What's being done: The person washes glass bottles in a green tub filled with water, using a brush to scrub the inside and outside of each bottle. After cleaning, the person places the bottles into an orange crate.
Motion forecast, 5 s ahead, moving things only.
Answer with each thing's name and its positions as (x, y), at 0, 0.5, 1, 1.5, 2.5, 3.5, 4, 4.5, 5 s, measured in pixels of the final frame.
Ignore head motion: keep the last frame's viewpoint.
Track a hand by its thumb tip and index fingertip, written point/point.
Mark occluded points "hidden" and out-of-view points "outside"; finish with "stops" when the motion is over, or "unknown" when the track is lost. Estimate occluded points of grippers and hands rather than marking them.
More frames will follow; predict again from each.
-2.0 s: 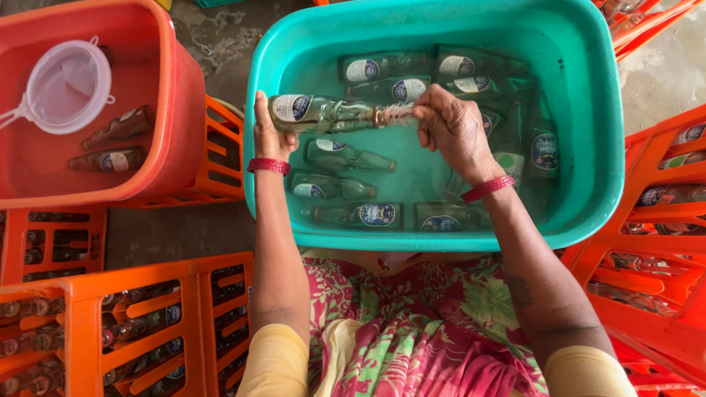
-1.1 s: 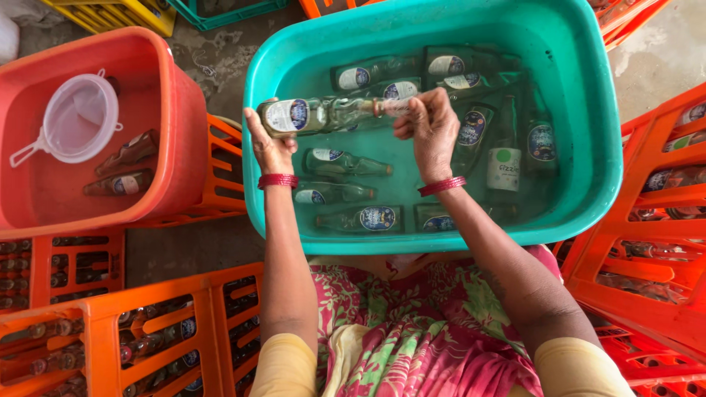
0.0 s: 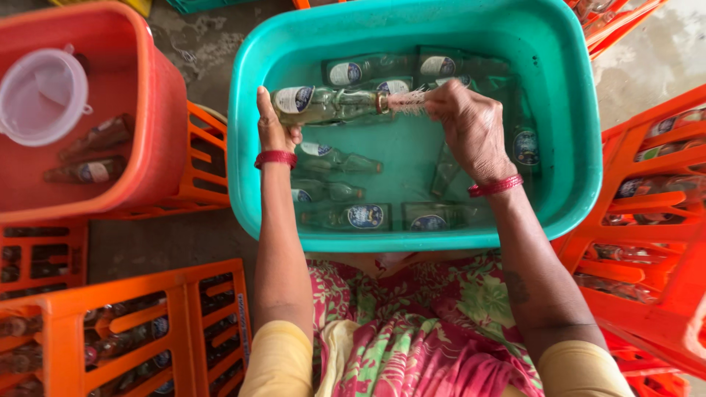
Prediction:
clear glass soda bottle with blue and white label: (327, 105) (310, 102) (338, 86) (291, 72) (186, 224) (217, 252) (242, 249) (248, 262) (241, 268)
bottle brush with wire handle: (413, 101) (519, 81) hidden hidden hidden (472, 111) stops
left hand: (258, 87)/(291, 100) (239, 94)/(271, 104) (276, 115)/(309, 105) (271, 116)/(284, 99) (160, 217)/(149, 225) (198, 287)/(220, 268) (212, 272)/(241, 266) (216, 281)/(245, 285) (207, 290)/(240, 293)
right hand: (435, 101)/(436, 101) (540, 72)/(543, 75) (354, 121)/(358, 86) (295, 112)/(298, 62) (431, 175)/(438, 172) (444, 172)/(449, 170) (448, 173)/(452, 174) stops

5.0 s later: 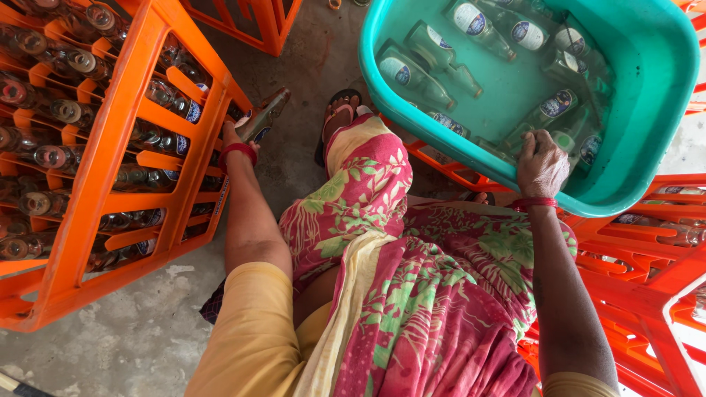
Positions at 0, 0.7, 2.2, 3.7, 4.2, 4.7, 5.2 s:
clear glass soda bottle with blue and white label: (263, 117) (260, 121) (544, 72) (498, 79) (504, 76) (483, 77) (487, 81)
left hand: (221, 116)/(245, 142) (225, 112)/(214, 134) (505, 102)/(489, 73) (511, 47)/(509, 30) (506, 69)/(510, 46) (492, 56)/(484, 53) (505, 53)/(504, 43)
right hand: (529, 133)/(525, 137) (530, 133)/(525, 137) (556, 39)/(549, 35) (471, 91)/(484, 68) (497, 82)/(508, 64) (467, 82)/(489, 66) (494, 68)/(500, 62)

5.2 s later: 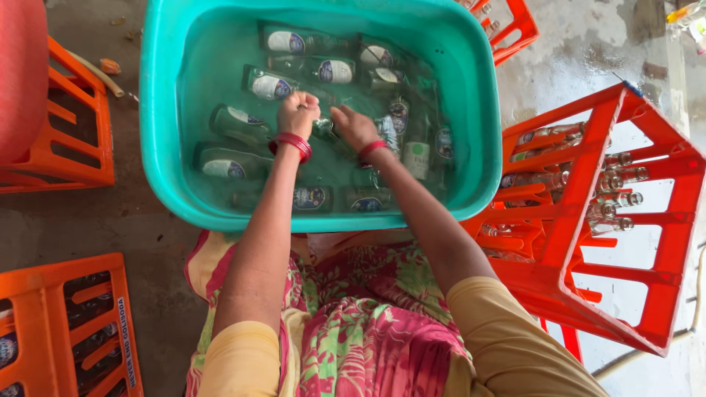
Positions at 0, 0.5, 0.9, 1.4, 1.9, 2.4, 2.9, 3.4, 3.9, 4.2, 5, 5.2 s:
clear glass soda bottle with blue and white label: (325, 126) (313, 120) (324, 126) (332, 131) (355, 79) (334, 112) (334, 132) stops
left hand: (325, 97)/(319, 87) (310, 92)/(295, 75) (321, 100)/(305, 95) (309, 97)/(298, 99) (315, 53)/(301, 40) (301, 81)/(295, 68) (300, 110)/(304, 98) (292, 114)/(291, 87) stops
right hand: (325, 113)/(329, 102) (301, 145)/(306, 111) (326, 129)/(326, 110) (344, 155)/(349, 114) (392, 111)/(402, 78) (364, 126)/(373, 110) (360, 163)/(366, 130) (358, 161)/(366, 133) (362, 166)/(366, 136) stops

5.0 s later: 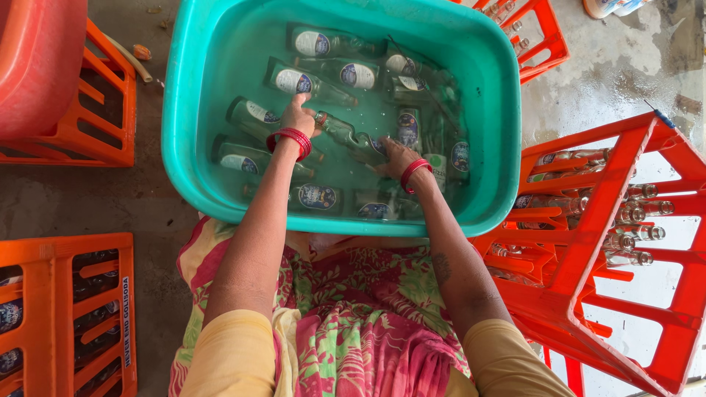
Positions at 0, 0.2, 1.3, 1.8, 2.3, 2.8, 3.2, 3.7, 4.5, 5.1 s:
clear glass soda bottle with blue and white label: (351, 137) (351, 136) (341, 134) (359, 83) (353, 79) (364, 82) (383, 77) (411, 85) (418, 85) (406, 91)
left hand: (309, 114)/(311, 89) (309, 114)/(311, 89) (320, 122)/(319, 98) (325, 60)/(315, 38) (315, 60)/(306, 41) (325, 55)/(319, 44) (328, 57)/(327, 54) (346, 77)/(345, 64) (351, 78)/(352, 80) (358, 70)/(359, 74)
right hand: (376, 170)/(382, 145) (377, 171)/(382, 146) (355, 168)/(368, 138) (390, 116)/(398, 90) (415, 96)/(399, 86) (422, 96)/(404, 90) (441, 105)/(447, 70) (478, 90)/(477, 71) (469, 94)/(488, 71) (471, 90)/(460, 88)

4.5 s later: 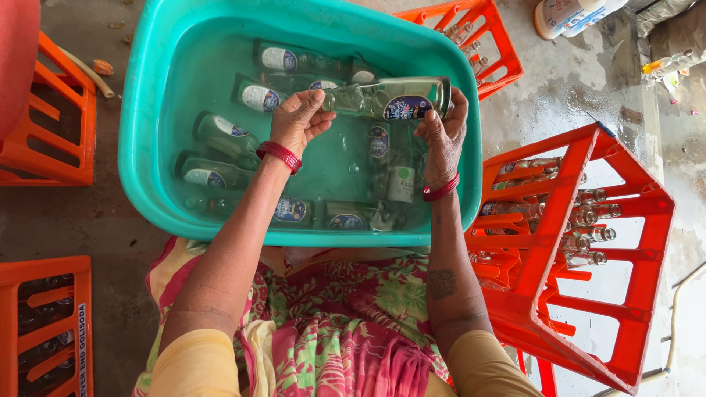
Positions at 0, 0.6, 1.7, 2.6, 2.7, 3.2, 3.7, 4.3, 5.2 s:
clear glass soda bottle with blue and white label: (383, 99) (372, 105) (367, 100) (374, 104) (375, 105) (383, 111) (383, 118) (342, 108) (343, 95)
left hand: (318, 93)/(319, 95) (324, 85)/(326, 89) (308, 83)/(309, 85) (317, 91)/(318, 89) (319, 92)/(319, 91) (325, 97)/(329, 96) (328, 111)/(334, 106) (291, 77)/(285, 71) (303, 77)/(305, 33)
right hand: (430, 108)/(447, 87) (432, 104)/(423, 102) (427, 102)/(415, 97) (433, 101)/(427, 93) (433, 100)/(429, 92) (428, 109)/(435, 91) (407, 119)/(426, 94) (374, 152)/(384, 107) (357, 138)/(381, 98)

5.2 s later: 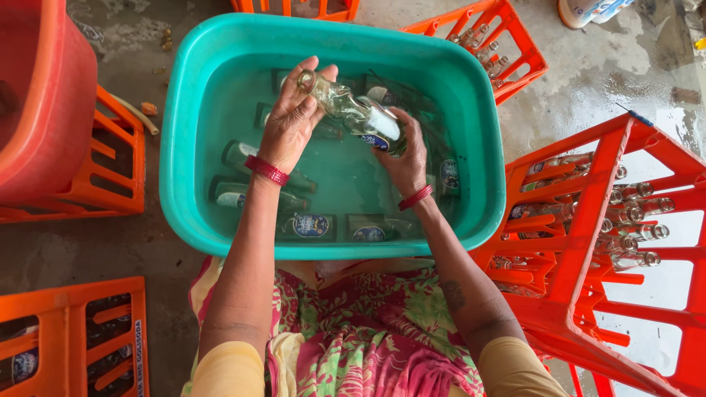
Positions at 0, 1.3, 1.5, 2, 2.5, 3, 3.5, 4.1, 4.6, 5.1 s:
clear glass soda bottle with blue and white label: (355, 112) (333, 125) (327, 135) (321, 153) (312, 144) (332, 121) (359, 108) (375, 104) (375, 102) (352, 112)
left hand: (313, 101)/(314, 60) (329, 131)/(324, 106) (324, 143)/(323, 122) (307, 153)/(305, 133) (310, 136)/(300, 124) (276, 93)/(284, 104) (290, 95)/(309, 104) (309, 99)/(320, 108) (314, 99)/(323, 87) (321, 99)/(309, 75)
right hand: (374, 152)/(393, 111) (336, 141)/(346, 113) (324, 146)/(334, 123) (352, 137)/(343, 130) (354, 132)/(348, 122) (388, 133)/(386, 98) (416, 117)/(417, 86) (438, 109)/(440, 84) (441, 105)/(426, 95) (412, 114)/(381, 125)

